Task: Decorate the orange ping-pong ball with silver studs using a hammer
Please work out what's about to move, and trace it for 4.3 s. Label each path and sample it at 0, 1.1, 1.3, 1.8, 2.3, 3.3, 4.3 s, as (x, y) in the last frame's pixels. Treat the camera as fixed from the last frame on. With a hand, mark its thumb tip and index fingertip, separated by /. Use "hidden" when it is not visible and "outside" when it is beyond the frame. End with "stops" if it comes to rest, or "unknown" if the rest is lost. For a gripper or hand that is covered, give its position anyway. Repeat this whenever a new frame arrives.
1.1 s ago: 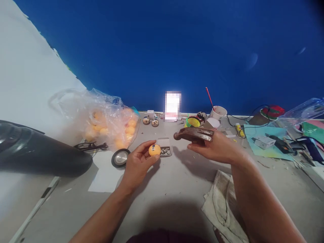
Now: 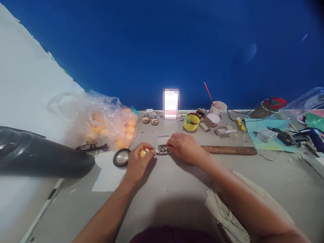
orange ping-pong ball with silver studs: (144, 153) (150, 157) (149, 156) (148, 147) (148, 146) (153, 149) (154, 150)
left hand: (154, 151)/(153, 152) (156, 153)/(158, 159) (155, 152)/(156, 158) (153, 148)/(150, 139) (148, 148)/(150, 141) (155, 152)/(152, 143) (157, 153)/(153, 144)
right hand: (170, 145)/(171, 147) (165, 150)/(166, 150) (166, 151)/(164, 153) (171, 130)/(172, 134) (171, 136)/(171, 137) (158, 150)/(162, 150) (159, 151)/(162, 151)

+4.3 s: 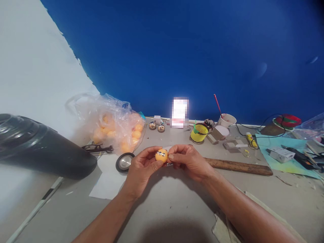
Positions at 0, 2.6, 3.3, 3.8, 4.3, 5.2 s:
orange ping-pong ball with silver studs: (161, 156) (161, 162) (161, 160) (161, 161) (156, 158) (155, 157)
claw hammer with wooden handle: (227, 165) (205, 159) (215, 147) (202, 151) (237, 160) (224, 165)
left hand: (164, 160)/(160, 150) (169, 165)/(165, 154) (170, 167)/(165, 155) (171, 167)/(165, 155) (165, 161)/(159, 151) (163, 158)/(157, 150)
right hand: (168, 158)/(170, 158) (179, 158)/(169, 153) (187, 150)/(176, 147) (185, 152)/(176, 153) (200, 154)/(197, 154) (191, 146)/(189, 146)

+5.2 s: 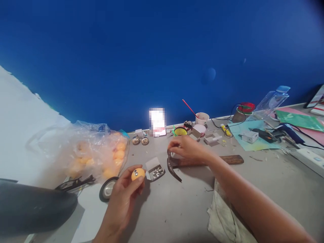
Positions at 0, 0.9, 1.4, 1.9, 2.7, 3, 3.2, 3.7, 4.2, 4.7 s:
orange ping-pong ball with silver studs: (138, 175) (141, 175) (138, 176) (139, 177) (137, 181) (141, 181) (143, 182) (145, 184) (144, 183) (140, 184)
small open box of silver studs: (156, 173) (156, 173) (156, 173) (156, 173) (155, 174) (153, 176) (155, 176) (155, 179) (154, 180) (152, 185)
left hand: (145, 174)/(141, 167) (148, 176)/(144, 168) (146, 174)/(144, 168) (146, 174)/(146, 172) (145, 176)/(145, 177) (147, 177)/(149, 177) (149, 178)/(151, 179) (151, 182)/(154, 180) (150, 181)/(153, 181) (150, 177)/(151, 178)
right hand: (172, 153)/(171, 153) (167, 144)/(170, 148) (200, 111)/(203, 115) (256, 89)/(258, 87) (159, 168)/(162, 169) (155, 171)/(160, 170) (159, 171)/(163, 169) (163, 173)/(163, 174) (163, 171)/(162, 172) (155, 174)/(156, 178)

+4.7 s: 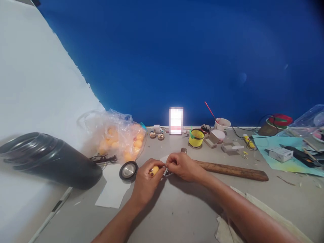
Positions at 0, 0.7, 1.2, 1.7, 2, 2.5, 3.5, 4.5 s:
orange ping-pong ball with silver studs: (154, 171) (152, 170) (155, 171) (158, 164) (161, 162) stops
left hand: (164, 168)/(165, 169) (163, 166)/(160, 170) (163, 165)/(161, 170) (166, 169)/(161, 157) (165, 166)/(160, 156) (165, 168)/(160, 158) (165, 168)/(160, 159) (166, 169)/(162, 158)
right hand: (169, 166)/(169, 170) (165, 164)/(163, 166) (164, 166)/(164, 168) (168, 159)/(169, 158) (168, 161)/(169, 161) (165, 163)/(166, 164) (164, 163)/(165, 164) (171, 158)/(174, 160)

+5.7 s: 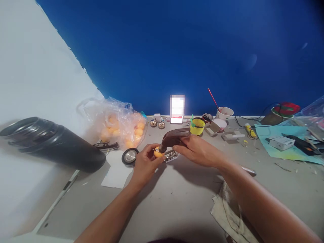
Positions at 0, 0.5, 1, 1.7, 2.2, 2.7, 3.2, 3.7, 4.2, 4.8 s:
orange ping-pong ball with silver studs: (158, 153) (159, 150) (159, 153) (155, 148) (160, 154) (165, 158) (168, 160) (163, 156) stops
claw hammer with wooden handle: (190, 143) (194, 135) (189, 140) (236, 147) (229, 154) (221, 155) stops
left hand: (166, 155)/(161, 146) (165, 155)/(162, 148) (166, 155)/(162, 146) (163, 151)/(157, 145) (166, 154)/(164, 152) (171, 160)/(169, 156) (173, 162)/(173, 159) (168, 156)/(167, 154) stops
right hand: (176, 144)/(167, 146) (176, 144)/(169, 148) (177, 141)/(168, 143) (202, 151)/(200, 148) (200, 158)/(196, 151) (179, 152)/(179, 153) (181, 152)/(180, 154) (174, 152)/(175, 154) (174, 152)/(173, 153) (170, 152)/(169, 153)

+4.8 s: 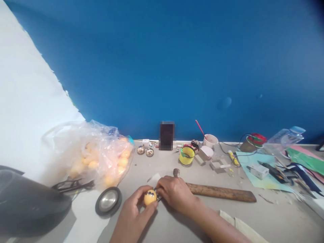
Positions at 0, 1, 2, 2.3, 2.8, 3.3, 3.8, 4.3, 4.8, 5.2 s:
orange ping-pong ball with silver studs: (150, 198) (143, 203) (147, 196) (149, 195) (149, 194) (149, 195) (149, 196) stops
left hand: (157, 200)/(156, 193) (156, 197)/(153, 206) (154, 200)/(153, 183) (156, 199)/(153, 185) (155, 199)/(151, 185) (157, 202)/(150, 190) (157, 202)/(151, 192) stops
right hand: (160, 190)/(159, 191) (152, 194)/(154, 197) (158, 188)/(159, 189) (158, 194)/(158, 192) (159, 190)/(160, 190) (153, 196)/(156, 195) (153, 197)/(157, 197) (152, 200)/(156, 199) (152, 201)/(156, 198) (152, 200)/(159, 195)

